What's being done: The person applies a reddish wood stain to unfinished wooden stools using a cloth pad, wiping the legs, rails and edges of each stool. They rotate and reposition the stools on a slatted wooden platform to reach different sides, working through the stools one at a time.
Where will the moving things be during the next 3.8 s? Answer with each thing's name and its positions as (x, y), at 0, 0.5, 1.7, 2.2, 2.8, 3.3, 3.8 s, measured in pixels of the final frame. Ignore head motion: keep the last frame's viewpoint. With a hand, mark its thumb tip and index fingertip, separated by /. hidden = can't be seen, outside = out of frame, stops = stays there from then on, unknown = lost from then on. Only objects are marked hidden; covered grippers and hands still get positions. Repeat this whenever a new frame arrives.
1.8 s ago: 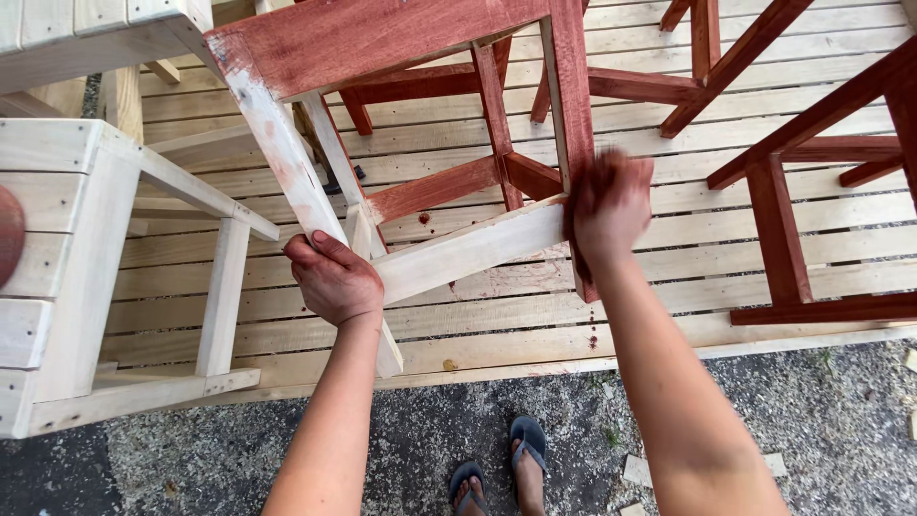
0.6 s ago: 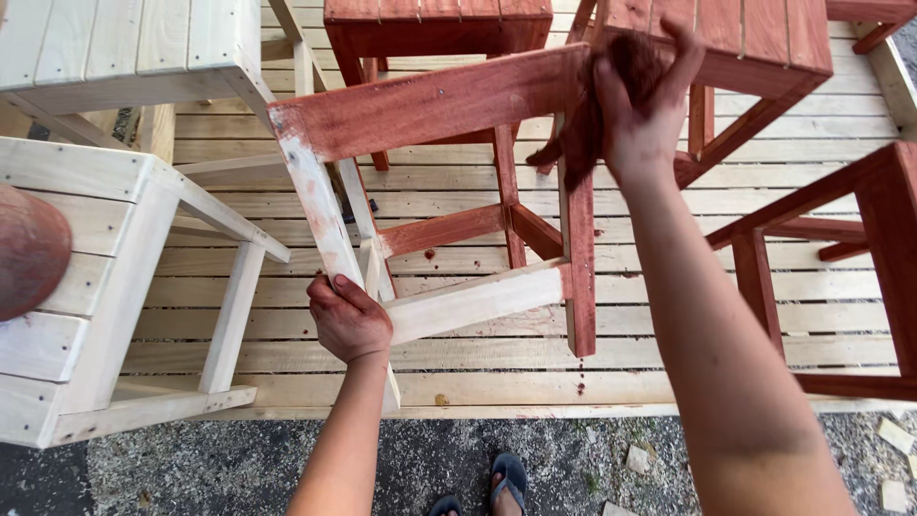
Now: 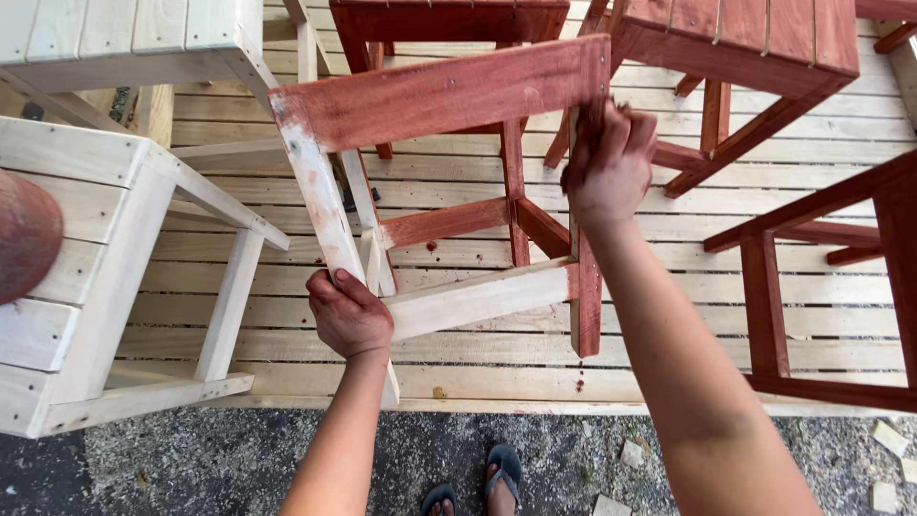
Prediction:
red-brown staining cloth: (595, 136) (590, 352) (606, 149) (596, 342) (594, 87) (378, 136) (406, 240)
right hand: (585, 128)/(606, 105) (586, 346)/(608, 334) (591, 137)/(618, 136) (585, 339)/(607, 340) (619, 64)/(641, 43) (363, 149)/(376, 117) (398, 231)/(398, 203)

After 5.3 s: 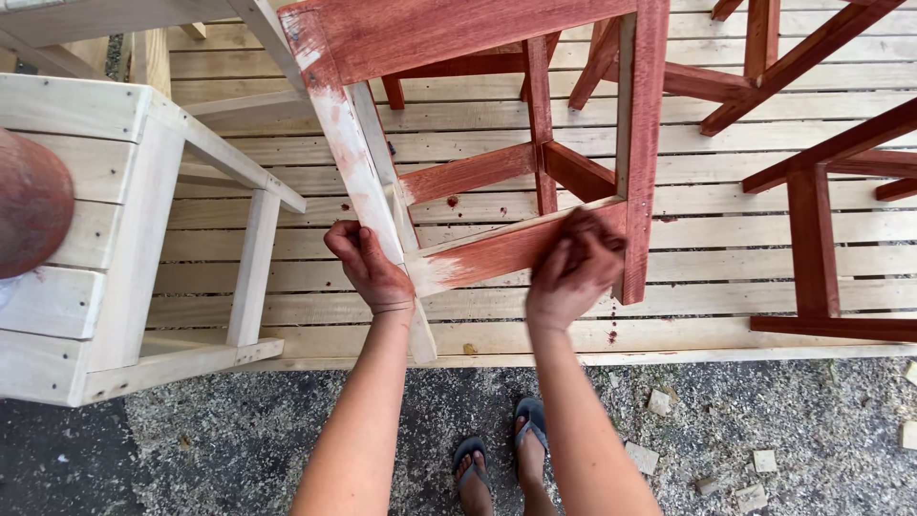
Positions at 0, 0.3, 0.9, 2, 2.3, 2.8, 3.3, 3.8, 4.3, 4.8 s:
partly red-stained wooden stool: (480, 129) (471, 130) (484, 130) (486, 130) (485, 130) (485, 134) (477, 134) (492, 111) (485, 112) (492, 106)
red-brown staining cloth: (573, 238) (441, 281) (541, 232) (618, 224) (553, 243) (585, 249) (475, 282) (547, 230) (567, 75) (415, 138)
left hand: (364, 231)/(359, 229) (361, 227)/(356, 223) (367, 228)/(362, 217) (370, 227)/(369, 220) (368, 227)/(366, 220) (369, 228)/(366, 221) (366, 225)/(365, 221) (370, 210)/(356, 203) (302, 69)/(288, 68) (326, 94)/(328, 93)
right hand: (563, 240)/(579, 235) (417, 315)/(420, 294) (518, 232)/(525, 218) (590, 233)/(604, 217) (536, 240)/(544, 225) (575, 248)/(587, 233) (462, 289)/(473, 270) (609, 200)/(564, 178) (618, 62)/(589, 43) (416, 143)/(411, 145)

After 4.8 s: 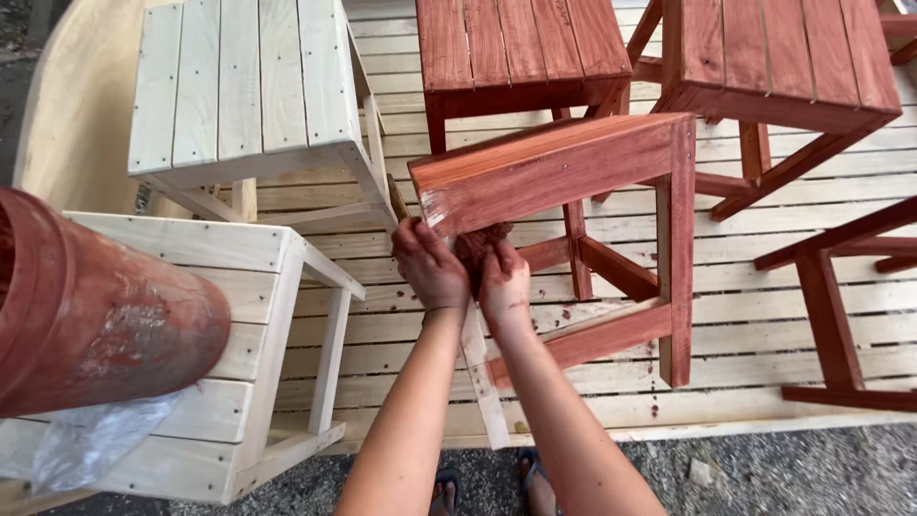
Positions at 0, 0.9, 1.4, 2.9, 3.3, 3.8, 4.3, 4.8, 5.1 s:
partly red-stained wooden stool: (556, 229) (549, 236) (546, 226) (571, 255) (567, 250) (567, 250) (573, 251) (575, 253) (568, 251)
red-brown staining cloth: (481, 247) (474, 256) (459, 242) (492, 370) (482, 299) (503, 341) (515, 335) (506, 335) (518, 353)
left hand: (424, 226)/(418, 220) (415, 232)/(414, 231) (411, 221)/(410, 221) (428, 294)/(427, 294) (423, 280)/(422, 280) (423, 279)/(422, 277) (430, 279)/(428, 276) (431, 280)/(431, 280) (427, 272)/(427, 278)
right hand: (483, 251)/(477, 251) (472, 279)/(457, 249) (452, 249)/(447, 238) (485, 362)/(475, 365) (475, 311)/(469, 282) (492, 368)/(484, 356) (508, 360)/(491, 359) (504, 393)/(499, 391) (497, 390)/(492, 371)

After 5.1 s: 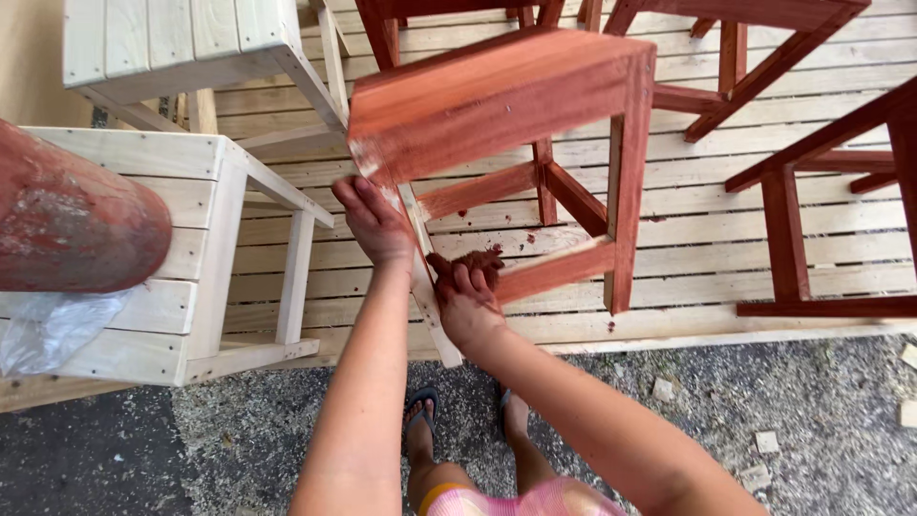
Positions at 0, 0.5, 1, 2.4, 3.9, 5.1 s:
red-brown staining cloth: (470, 269) (585, 231) (484, 265) (482, 272) (601, 238) (563, 159)
right hand: (448, 303)/(446, 287) (583, 263)/(575, 255) (492, 276)/(494, 226) (497, 289)/(509, 263) (598, 260)/(591, 244) (578, 148)/(596, 108)

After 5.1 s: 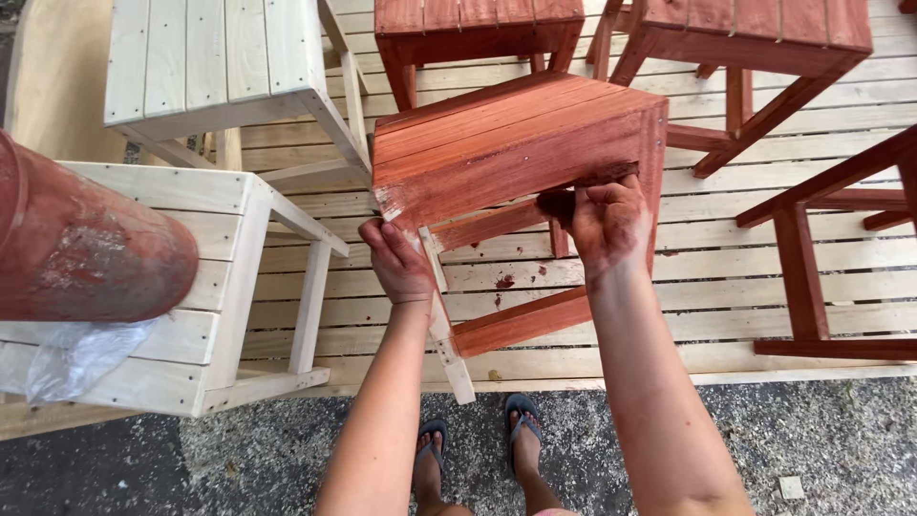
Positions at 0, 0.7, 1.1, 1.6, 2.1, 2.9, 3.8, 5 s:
partly red-stained wooden stool: (523, 198) (524, 194) (520, 198) (511, 201) (508, 198) (491, 180) (483, 179) (465, 189)
red-brown staining cloth: (576, 198) (446, 233) (438, 267) (442, 243) (589, 170) (554, 198) (569, 168) (538, 134)
left hand: (387, 224)/(392, 225) (383, 215)/(387, 219) (377, 226)/(384, 227) (375, 218)/(381, 225) (376, 212)/(381, 215) (367, 151)/(364, 161) (549, 186)/(564, 175) (573, 91)/(570, 135)
right hand: (591, 189)/(608, 150) (418, 230)/(407, 241) (437, 310)/(440, 314) (443, 285)/(439, 227) (613, 169)/(615, 150) (572, 215)/(569, 182) (602, 201)/(600, 149) (607, 167)/(585, 159)

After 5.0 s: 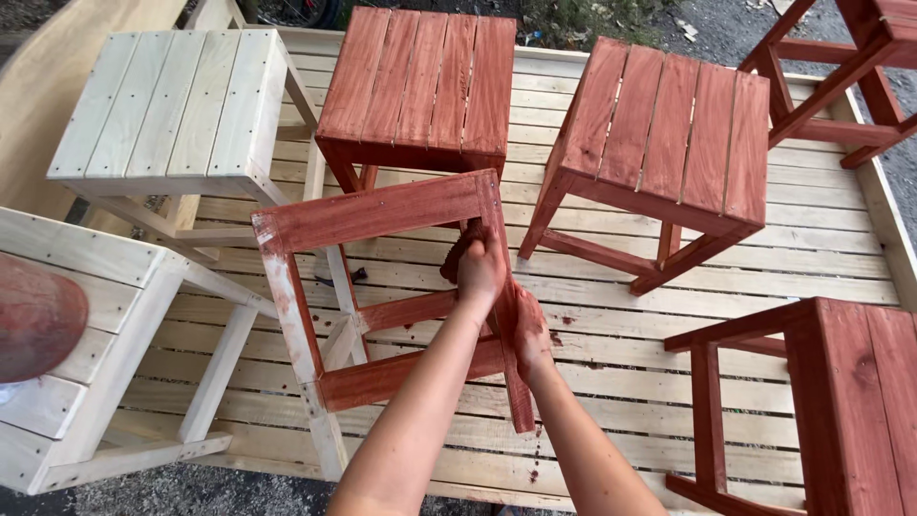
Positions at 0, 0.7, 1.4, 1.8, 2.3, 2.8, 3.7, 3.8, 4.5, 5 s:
partly red-stained wooden stool: (394, 287) (400, 270) (401, 275) (407, 268) (418, 267) (422, 274) (403, 277) stops
red-brown staining cloth: (463, 252) (474, 327) (453, 226) (463, 275) (352, 312) (344, 258) (306, 234) (283, 244) (291, 210) (287, 244)
left hand: (496, 222)/(496, 256) (501, 305)/(497, 324) (487, 198)/(494, 224) (448, 242)/(457, 262) (304, 260)/(329, 274) (321, 292)/(309, 262) (282, 247)/(324, 247) (200, 231)/(268, 216) (310, 213)/(298, 181) (317, 275)/(303, 249)
right hand: (523, 293)/(508, 279) (539, 280)/(549, 264) (533, 286)/(546, 268) (463, 297)/(491, 242) (354, 271)/(353, 267) (335, 250)/(334, 243) (309, 191)/(285, 169) (327, 204)/(312, 185) (414, 265)/(426, 228) (418, 296)/(426, 267)

